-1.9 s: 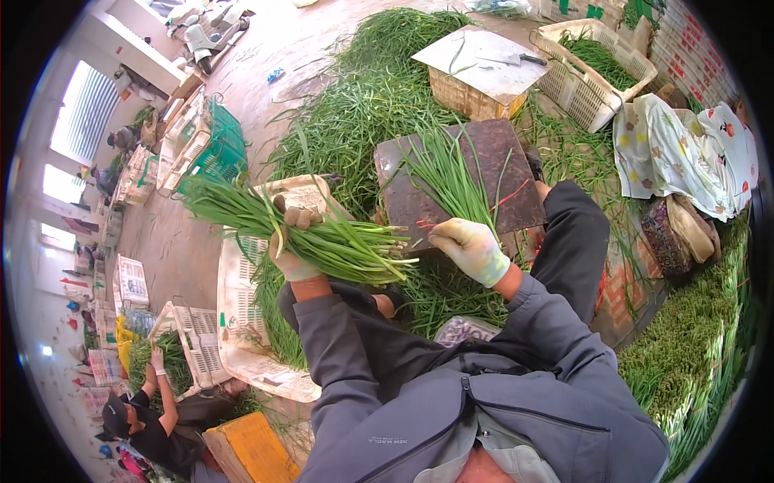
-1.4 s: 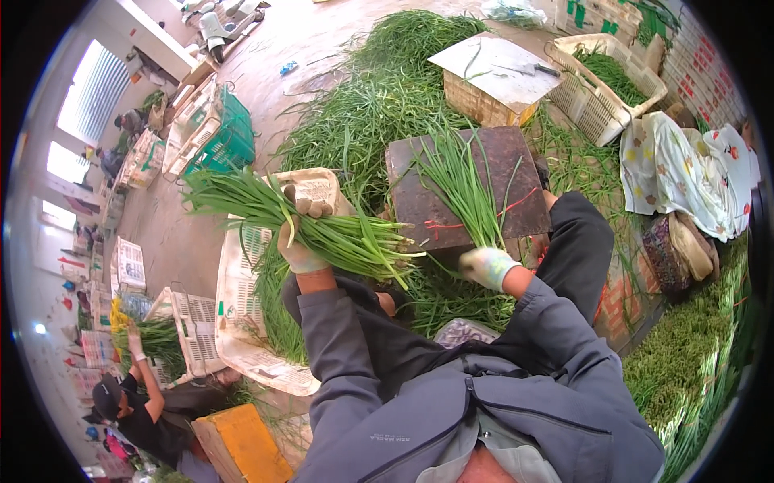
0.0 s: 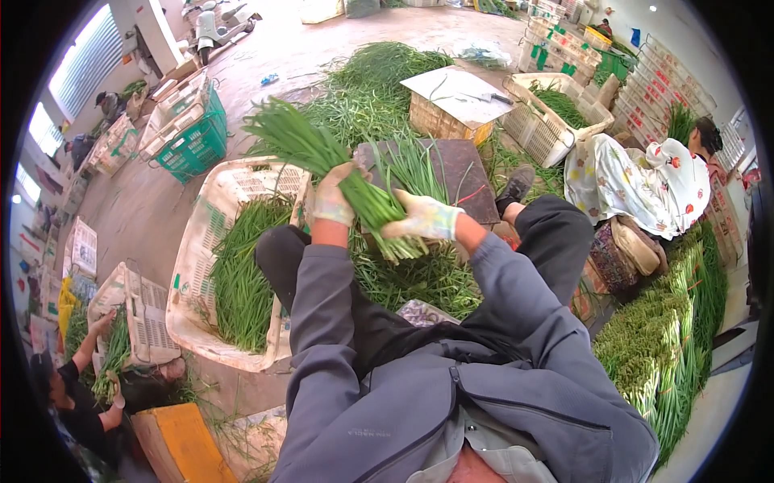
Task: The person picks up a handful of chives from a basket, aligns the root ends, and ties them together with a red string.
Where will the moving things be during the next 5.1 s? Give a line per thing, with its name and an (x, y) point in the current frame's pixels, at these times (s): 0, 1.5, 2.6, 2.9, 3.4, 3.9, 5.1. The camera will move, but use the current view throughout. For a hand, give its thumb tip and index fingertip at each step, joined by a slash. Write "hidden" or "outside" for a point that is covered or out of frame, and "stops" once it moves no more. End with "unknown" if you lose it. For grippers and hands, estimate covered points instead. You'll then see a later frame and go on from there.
large handful of green chives: (342, 179) (325, 198) (279, 229) (254, 230) (248, 240) (250, 231) (263, 235)
left hand: (343, 163)/(347, 155) (327, 196)/(322, 188) (250, 208)/(258, 208) (228, 212)/(236, 212) (217, 219)/(230, 216) (213, 210)/(223, 203) (228, 226)/(239, 219)
right hand: (382, 232)/(389, 196) (374, 225)/(370, 205) (374, 177)/(370, 189) (385, 241)/(387, 236) (384, 258)/(383, 250) (359, 224)/(365, 226) (372, 246)/(378, 246)

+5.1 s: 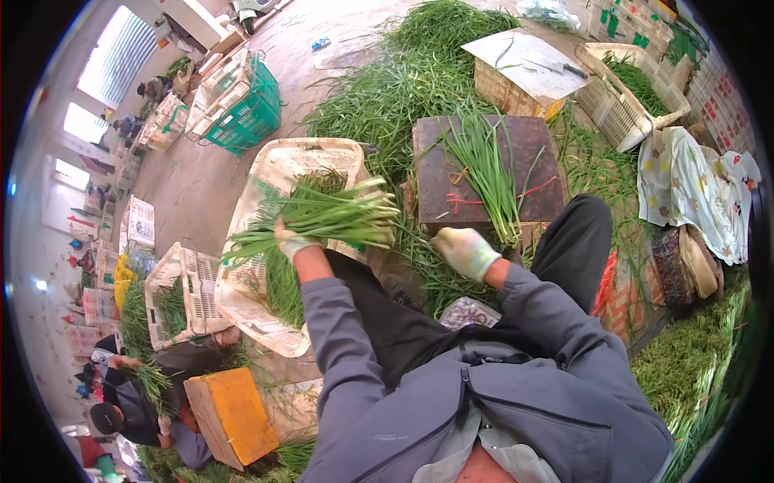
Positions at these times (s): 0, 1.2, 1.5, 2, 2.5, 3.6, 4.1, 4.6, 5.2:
large handful of green chives: (317, 220) (324, 228) (328, 222) (324, 231) (339, 224) (333, 220) (334, 225) (326, 219) (328, 215)
left hand: (280, 212)/(292, 204) (292, 208)/(303, 200) (307, 201)/(314, 197) (286, 212)/(295, 213) (288, 208)/(292, 209) (316, 200)/(322, 201) (295, 209)/(301, 209) (290, 209)/(297, 207) (299, 206)/(299, 200)
right hand: (429, 243)/(436, 242) (400, 294)/(397, 289) (373, 220)/(378, 203) (468, 182)/(457, 198) (401, 219)/(400, 204) (380, 231)/(379, 219) (438, 203)/(430, 197) (409, 215)/(413, 208) (386, 207)/(386, 200)

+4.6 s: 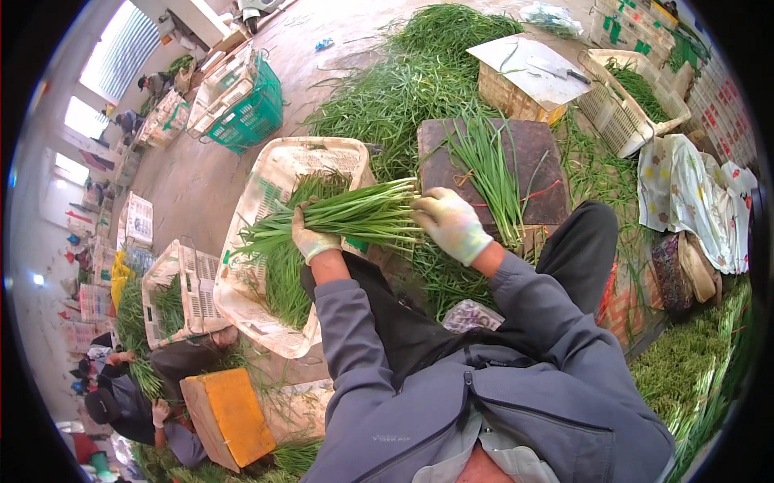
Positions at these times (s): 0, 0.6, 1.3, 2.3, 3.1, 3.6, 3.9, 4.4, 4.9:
left hand: (295, 207)/(303, 205) (305, 205)/(305, 198) (273, 225)/(278, 211) (273, 223)/(280, 208) (283, 216)/(290, 210) (285, 211)/(294, 208) (331, 193)/(340, 195) (315, 198)/(324, 203) (282, 206)/(290, 201)
right hand: (418, 216)/(421, 209) (394, 207)/(393, 200) (454, 234)/(452, 218) (471, 223)/(467, 215) (408, 217)/(406, 210) (450, 238)/(450, 228) (360, 223)/(359, 212) (500, 139)/(487, 131) (461, 215)/(454, 201)

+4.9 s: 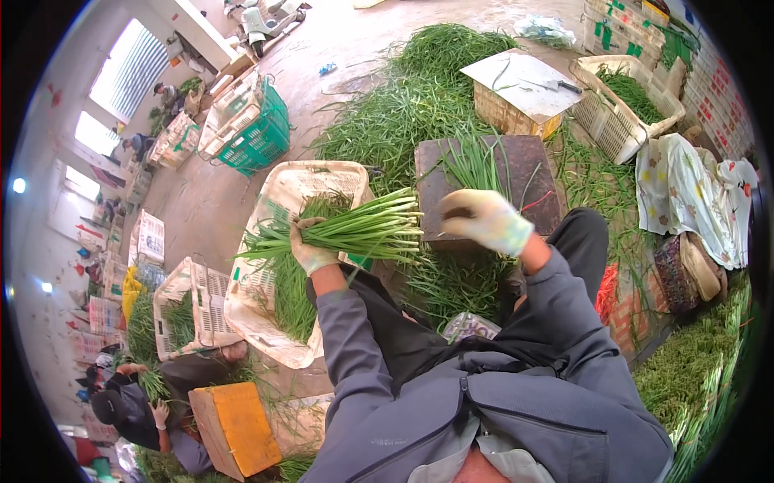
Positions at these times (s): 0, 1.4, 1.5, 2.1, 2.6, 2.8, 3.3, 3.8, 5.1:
large handful of green chives: (335, 234) (328, 229) (328, 227) (367, 210) (354, 210) (346, 213) (401, 189) (486, 179) (489, 192)
left hand: (288, 224)/(295, 221) (279, 206)/(283, 193) (281, 204)/(285, 191) (340, 181)/(346, 170) (327, 185)/(334, 173) (316, 188)/(320, 178) (410, 179)/(418, 169) (447, 160)/(436, 158) (491, 244)/(486, 262)
right hand: (447, 229)/(441, 216) (453, 227)/(444, 213) (451, 225)/(442, 211) (461, 221)/(457, 202) (445, 222)/(441, 215) (470, 242)/(464, 228) (433, 272)/(438, 211) (506, 212)/(517, 200) (509, 225)/(533, 211)

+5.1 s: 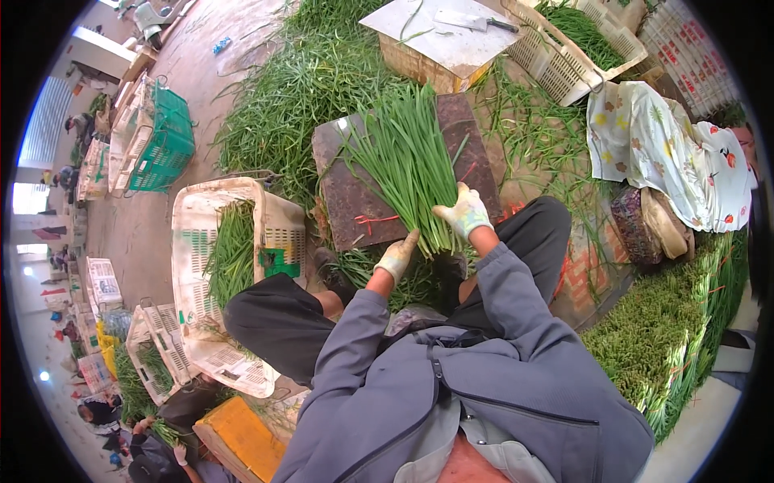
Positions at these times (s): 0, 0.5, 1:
left hand: (418, 231)/(417, 246) (412, 222)/(420, 223) (393, 226)/(375, 226)
right hand: (435, 210)/(464, 184) (421, 200)/(432, 183) (441, 205)/(458, 191)

